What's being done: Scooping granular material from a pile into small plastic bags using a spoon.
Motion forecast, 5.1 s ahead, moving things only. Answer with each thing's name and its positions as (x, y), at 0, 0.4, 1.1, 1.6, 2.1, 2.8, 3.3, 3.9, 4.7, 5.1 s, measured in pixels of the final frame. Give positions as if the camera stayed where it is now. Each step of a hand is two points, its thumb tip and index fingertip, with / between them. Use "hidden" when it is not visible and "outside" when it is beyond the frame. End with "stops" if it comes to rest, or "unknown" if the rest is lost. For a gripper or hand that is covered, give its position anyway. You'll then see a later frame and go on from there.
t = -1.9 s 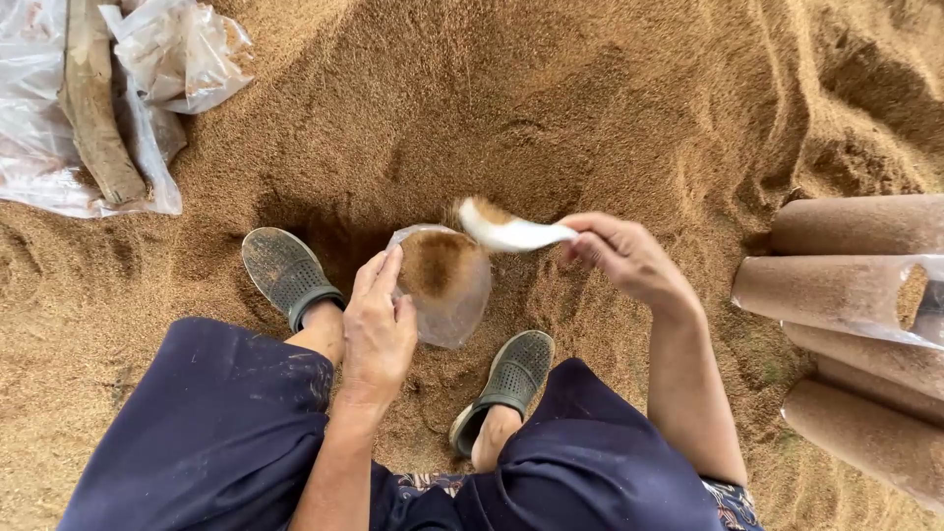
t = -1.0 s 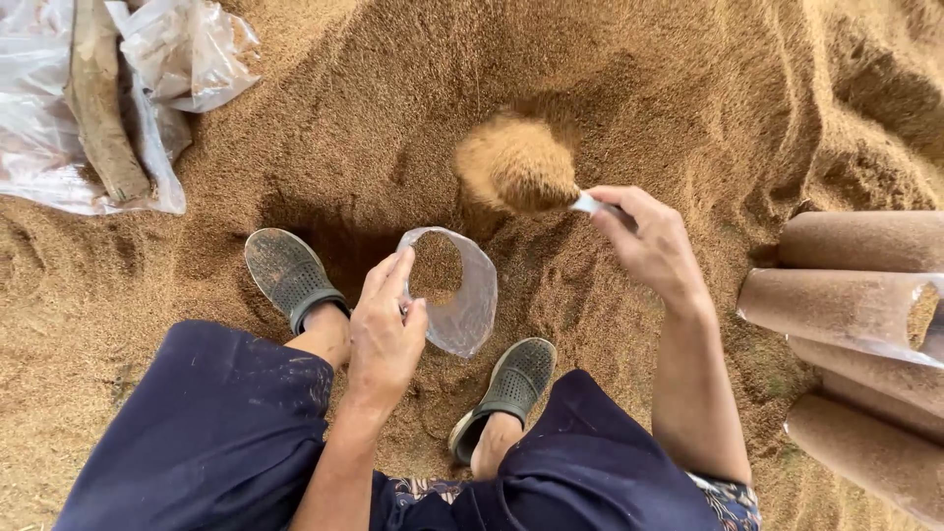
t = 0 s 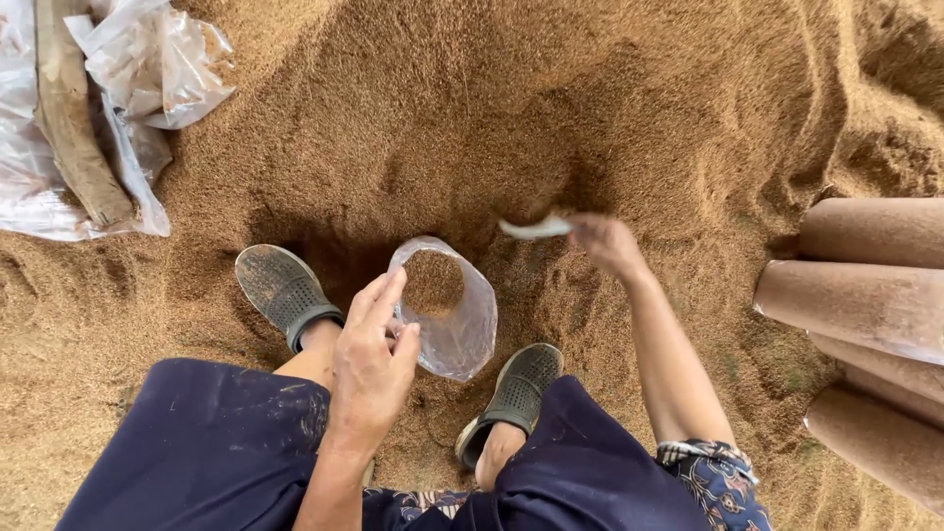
white plastic spoon: (541, 227) (577, 174) (525, 223) (538, 180) (520, 276) (550, 227) (572, 187) (503, 271) (633, 156) (526, 305)
clear plastic bag of granules: (443, 307) (440, 311) (415, 297) (423, 312) (434, 319) (443, 313) (439, 305) (428, 317) (440, 311) (439, 320)
left hand: (412, 332)/(399, 271) (402, 327)/(391, 268) (393, 348)/(371, 282) (394, 343)/(382, 282) (403, 339)/(392, 279) (411, 342)/(400, 280) (403, 328)/(396, 269) (398, 342)/(386, 281) (411, 334)/(400, 270) (410, 341)/(400, 281)
right hand: (572, 230)/(565, 222) (612, 197)/(605, 175) (583, 230)/(559, 214) (556, 190)/(551, 172) (566, 280)/(537, 265) (579, 228)/(569, 216) (600, 204)/(597, 185) (565, 270)/(545, 262) (659, 177)/(657, 163) (564, 296)/(544, 285)

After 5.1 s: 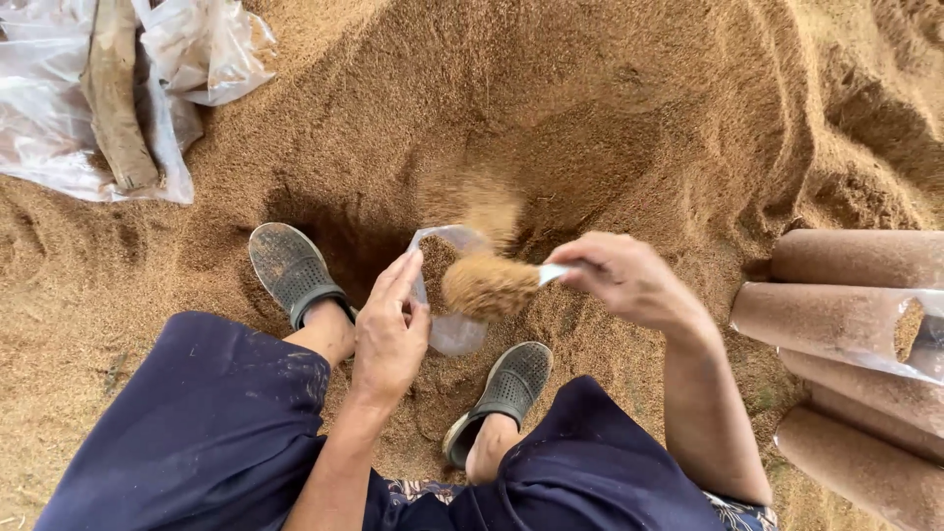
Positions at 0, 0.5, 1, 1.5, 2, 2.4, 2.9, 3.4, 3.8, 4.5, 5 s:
white plastic spoon: (531, 277) (547, 222) (594, 170) (525, 278) (542, 255) (637, 175) (555, 245) (560, 258) (615, 243) (545, 277) (573, 285)
right hand: (566, 270)/(549, 259) (583, 238)/(571, 224) (606, 181)/(603, 166) (560, 277)/(540, 267) (576, 270)/(565, 258) (640, 186)/(641, 168) (586, 252)/(570, 233) (609, 262)/(591, 251) (646, 253)/(640, 238) (577, 281)/(565, 266) (614, 290)/(600, 287)

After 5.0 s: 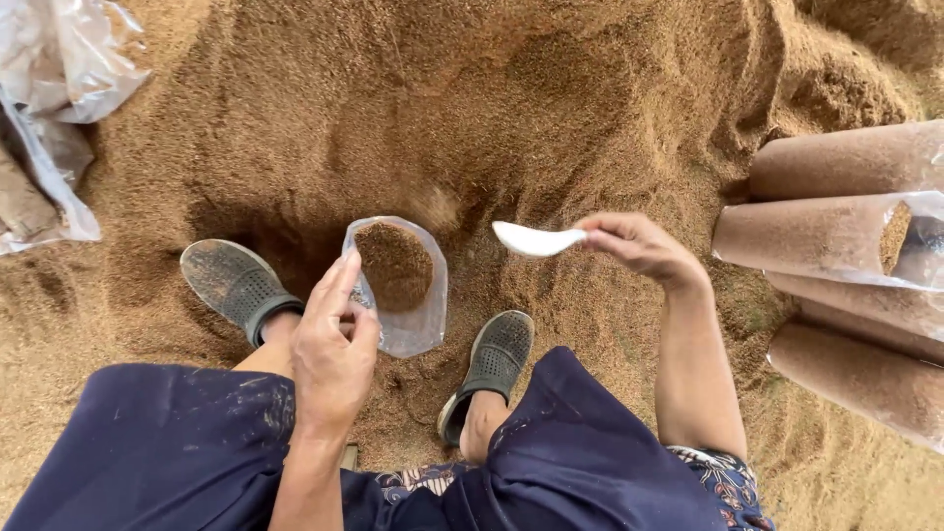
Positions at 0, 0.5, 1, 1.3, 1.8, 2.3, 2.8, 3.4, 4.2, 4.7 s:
white plastic spoon: (543, 240) (567, 241) (615, 150) (574, 189) (479, 278) (576, 168) (579, 143) (498, 207) (544, 80) (441, 295)
right hand: (587, 238)/(572, 237) (608, 239)/(598, 238) (637, 164)/(634, 149) (611, 204)/(602, 189) (538, 250)/(516, 253) (602, 176)/(596, 162) (599, 170)/(593, 146) (546, 205)/(527, 198) (573, 94)/(569, 75) (494, 258)/(474, 260)

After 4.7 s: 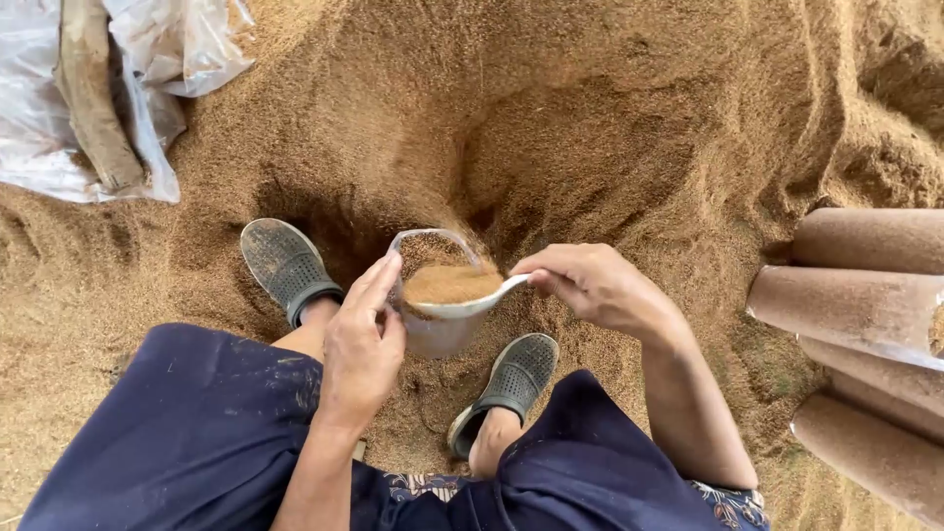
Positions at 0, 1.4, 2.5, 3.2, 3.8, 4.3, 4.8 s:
white plastic spoon: (475, 299) (593, 215) (622, 171) (520, 286) (565, 250) (650, 163) (548, 236)
clear plastic bag of granules: (438, 294) (449, 289) (446, 287) (438, 298) (439, 288) (443, 275) (432, 283)
left hand: (388, 319)/(396, 251) (396, 311)/(405, 245) (402, 318)/(406, 251) (396, 320)/(402, 253) (398, 323)/(400, 250) (394, 295)/(406, 230) (382, 303)/(386, 243)
right hand: (533, 271)/(512, 271) (629, 230)/(618, 212) (637, 183)/(635, 168) (553, 285)/(534, 271) (602, 263)/(592, 255) (663, 181)/(660, 168) (587, 258)/(582, 233)

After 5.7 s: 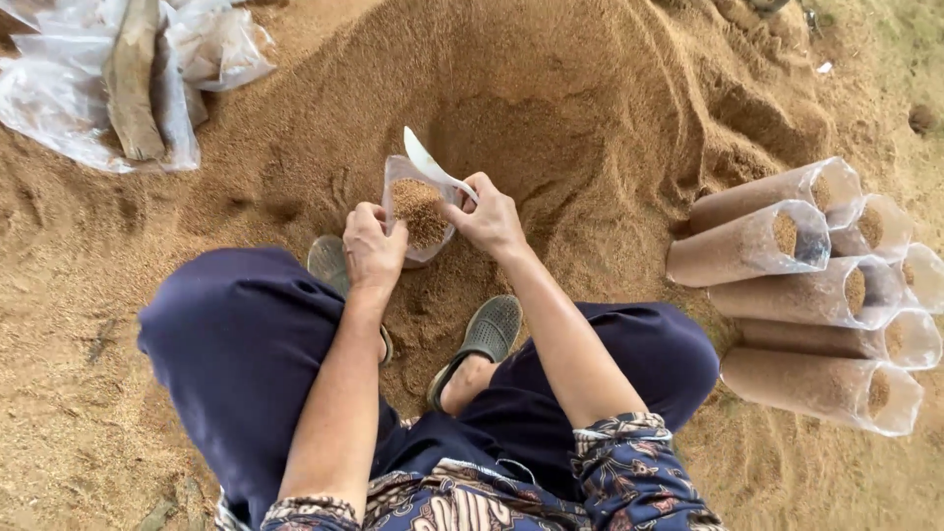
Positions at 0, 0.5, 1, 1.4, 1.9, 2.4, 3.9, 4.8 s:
white plastic spoon: (434, 168) (530, 137) (549, 178) (589, 168) (542, 173) (524, 197) (531, 180) (547, 181)
clear plastic bag of granules: (419, 211) (509, 188) (502, 223) (492, 230) (513, 226) (498, 245) (502, 236) (524, 242)
left hand: (402, 227)/(384, 218) (462, 194)/(454, 199) (467, 227)/(463, 228) (453, 227)/(442, 234) (484, 218)/(469, 230) (461, 243)/(450, 248) (460, 225)/(454, 226) (477, 230)/(473, 235)
right hand: (438, 212)/(459, 199) (559, 187)/(561, 190) (554, 226)/(552, 232) (581, 209)/(575, 215) (566, 219)/(564, 219) (540, 242)/(543, 249) (542, 228)/(550, 229) (569, 224)/(573, 226)

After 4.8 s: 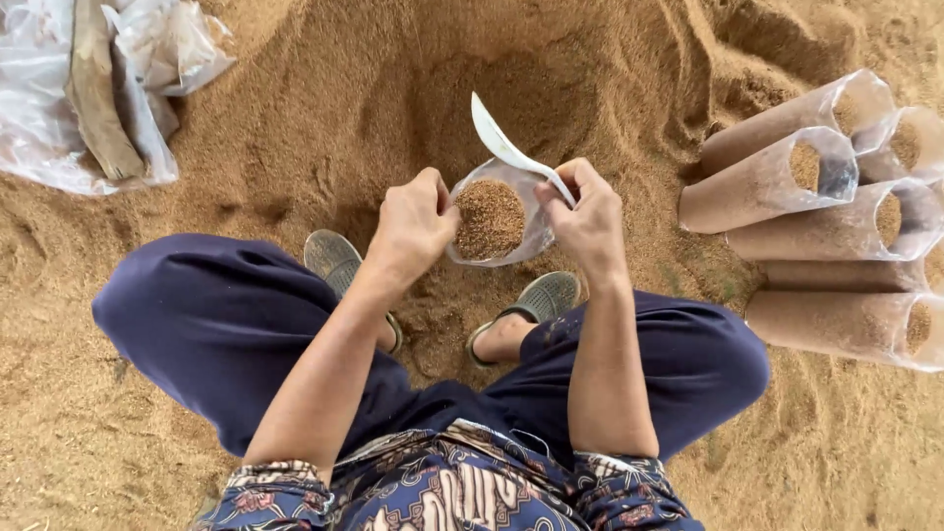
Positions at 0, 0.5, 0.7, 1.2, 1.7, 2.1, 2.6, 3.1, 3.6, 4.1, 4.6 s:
white plastic spoon: (509, 149) (549, 121) (489, 166) (496, 160) (516, 147) (516, 121) (503, 137) (505, 138) (505, 129) (507, 120) (468, 174)
clear plastic bag of granules: (494, 215) (480, 220) (477, 231) (472, 225) (480, 215) (482, 208) (484, 196) (483, 206) (474, 192) (461, 187) (451, 195)
left hand: (448, 210)/(444, 216) (435, 192)/(409, 195) (455, 250)/(439, 252) (436, 216)/(428, 221) (437, 211)/(432, 218) (462, 218)/(439, 245) (442, 188)/(433, 203) (462, 215)/(445, 229) (434, 185)/(430, 196) (404, 192)/(413, 203) (429, 215)/(423, 212)
right hand: (539, 191)/(543, 192) (543, 166)/(557, 171) (498, 207)/(510, 206) (510, 207)/(513, 204) (533, 193)/(532, 193) (532, 158)/(530, 169) (538, 183)/(536, 176) (511, 181)/(528, 176) (515, 171)/(524, 171) (533, 155)/(535, 142) (494, 174)/(492, 179)

